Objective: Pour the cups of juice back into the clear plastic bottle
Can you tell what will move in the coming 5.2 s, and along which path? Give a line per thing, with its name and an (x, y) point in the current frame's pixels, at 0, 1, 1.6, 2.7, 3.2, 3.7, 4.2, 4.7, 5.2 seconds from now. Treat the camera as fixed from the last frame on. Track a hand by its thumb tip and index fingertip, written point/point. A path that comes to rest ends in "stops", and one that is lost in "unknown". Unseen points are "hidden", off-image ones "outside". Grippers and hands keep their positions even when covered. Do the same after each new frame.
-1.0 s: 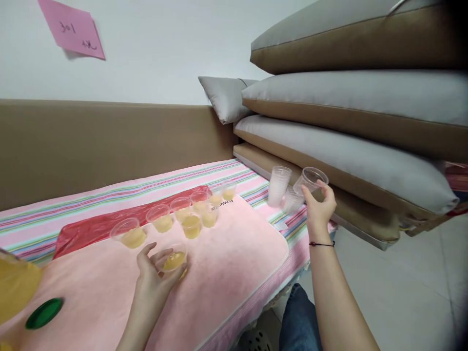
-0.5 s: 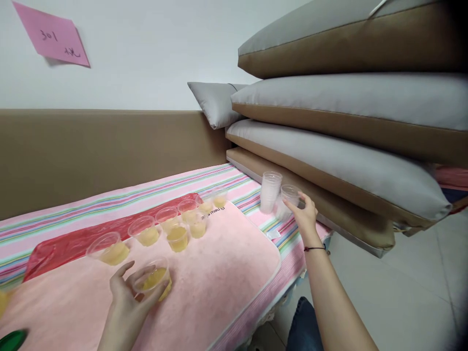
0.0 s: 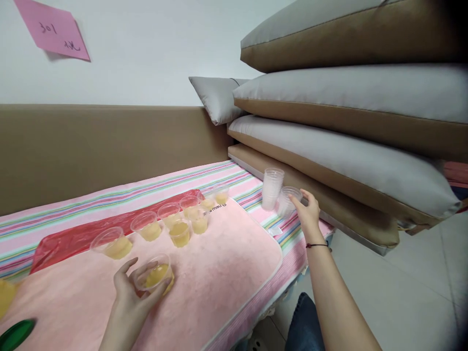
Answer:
clear plastic cup: (156, 276) (138, 290) (104, 298) (129, 286) (132, 283) (134, 282) (135, 280) (135, 279) (134, 275)
clear plastic cup: (179, 231) (182, 236) (177, 258) (172, 281) (171, 279) (172, 279) (174, 276) stops
left hand: (168, 277)/(137, 260) (153, 292)/(139, 273) (124, 292)/(108, 278) (130, 296)/(126, 261) (129, 297)/(128, 258) (129, 296)/(131, 257) (127, 297)/(133, 256) (126, 296)/(133, 256) (132, 289)/(125, 256)
right hand: (291, 195)/(301, 190) (172, 250)/(180, 241) (163, 277)/(173, 258) (155, 308)/(166, 285) stops

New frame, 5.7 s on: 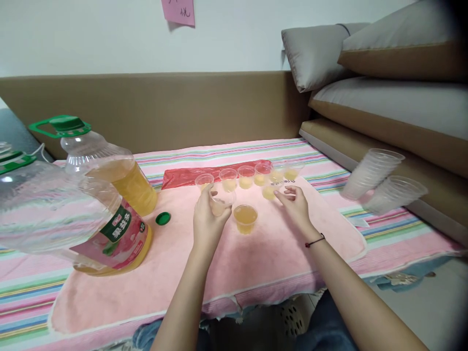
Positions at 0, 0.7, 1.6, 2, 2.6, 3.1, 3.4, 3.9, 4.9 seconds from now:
clear plastic cup: (220, 203) (225, 199) (256, 194) (262, 193) (276, 199) (270, 195) (261, 188) (248, 188) (280, 201)
clear plastic cup: (270, 189) (274, 195) (280, 204) (280, 204) (279, 210) (279, 208) (278, 208) (277, 207) (280, 212)
left hand: (228, 206)/(214, 185) (235, 203)/(221, 182) (250, 202)/(254, 172) (249, 200)/(267, 174) (267, 197)/(290, 190) (260, 194)/(283, 182) (249, 194)/(274, 178) (240, 196)/(254, 171) (262, 197)/(295, 189)
right hand: (275, 191)/(284, 187) (269, 193)/(277, 183) (269, 217)/(273, 191) (269, 218)/(273, 194) (268, 222)/(269, 196) (271, 223)/(272, 197) (271, 223)/(273, 196) (271, 223)/(273, 196) (271, 227)/(270, 200)

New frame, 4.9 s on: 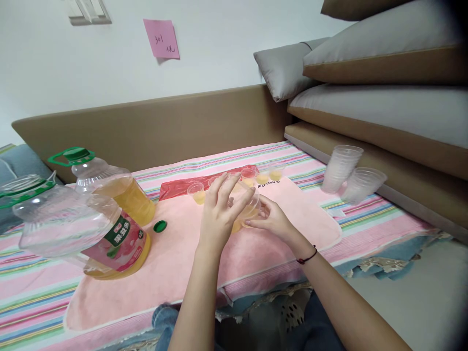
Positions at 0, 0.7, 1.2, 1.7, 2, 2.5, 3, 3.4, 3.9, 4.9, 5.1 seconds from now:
clear plastic cup: (244, 200) (245, 200) (245, 198) (228, 190) (215, 191) (211, 196) (208, 196) (221, 205) (235, 213) (275, 295) (275, 285)
left hand: (231, 198)/(253, 189) (236, 198)/(256, 190) (234, 198)/(254, 187) (231, 198)/(223, 177) (228, 195)/(212, 180) (215, 192)/(213, 189) (205, 194)/(209, 187) (222, 197)/(224, 194) (251, 223)/(241, 206) (282, 286)/(268, 257) (277, 276)/(266, 253)
right hand: (244, 223)/(244, 200) (243, 223)/(244, 200) (244, 224)/(242, 199) (245, 223)/(246, 200) (246, 219)/(247, 197) (247, 210)/(252, 194) (246, 212)/(250, 199) (247, 201)/(248, 187) (239, 214)/(239, 203) (264, 310)/(271, 268) (277, 344)/(295, 299)

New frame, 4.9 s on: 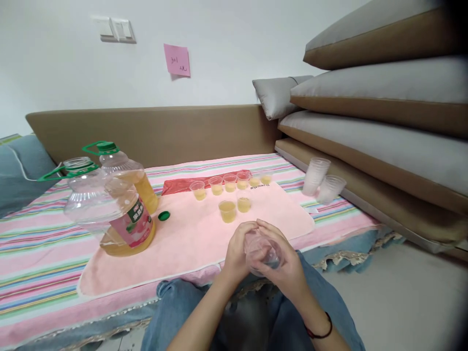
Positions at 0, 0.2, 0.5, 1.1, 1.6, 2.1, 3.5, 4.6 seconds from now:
clear plastic cup: (261, 250) (261, 248) (260, 246) (260, 244) (262, 240) (330, 196) (329, 184) (329, 189)
left hand: (266, 247)/(257, 228) (263, 243)/(256, 227) (263, 243)/(255, 227) (257, 240)/(251, 225) (268, 249)/(253, 224) (254, 238)/(253, 225) (245, 244)/(258, 236) (214, 252)/(219, 240)
right hand: (253, 259)/(259, 228) (260, 273)/(273, 242) (241, 281)/(250, 250) (242, 274)/(254, 247) (255, 254)/(263, 222) (322, 199)/(335, 193) (331, 175)/(335, 171) (308, 291)/(305, 265)

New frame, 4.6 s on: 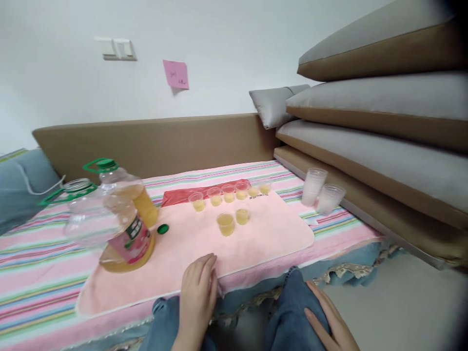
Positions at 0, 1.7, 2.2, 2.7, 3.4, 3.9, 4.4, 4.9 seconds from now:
clear plastic cup: (226, 224) (223, 228) (173, 212) (109, 196) (94, 197) (95, 195) (97, 192) (97, 189)
right hand: (308, 311)/(305, 283) (213, 230)/(225, 219) (161, 219)/(174, 199) (93, 202)/(108, 182) (75, 203)/(92, 184) (76, 202)/(90, 184) (81, 200)/(89, 183) (84, 199)/(88, 182)

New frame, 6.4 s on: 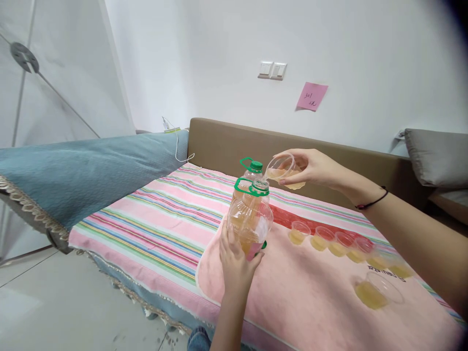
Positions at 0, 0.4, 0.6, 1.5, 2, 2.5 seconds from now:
clear plastic cup: (286, 172) (285, 169) (284, 168) (278, 166) (274, 166) (266, 170)
right hand: (278, 182)/(272, 163) (279, 181)/(270, 159) (278, 180)/(269, 159) (272, 180)/(264, 158) (267, 181)/(258, 163) (262, 177)/(249, 167)

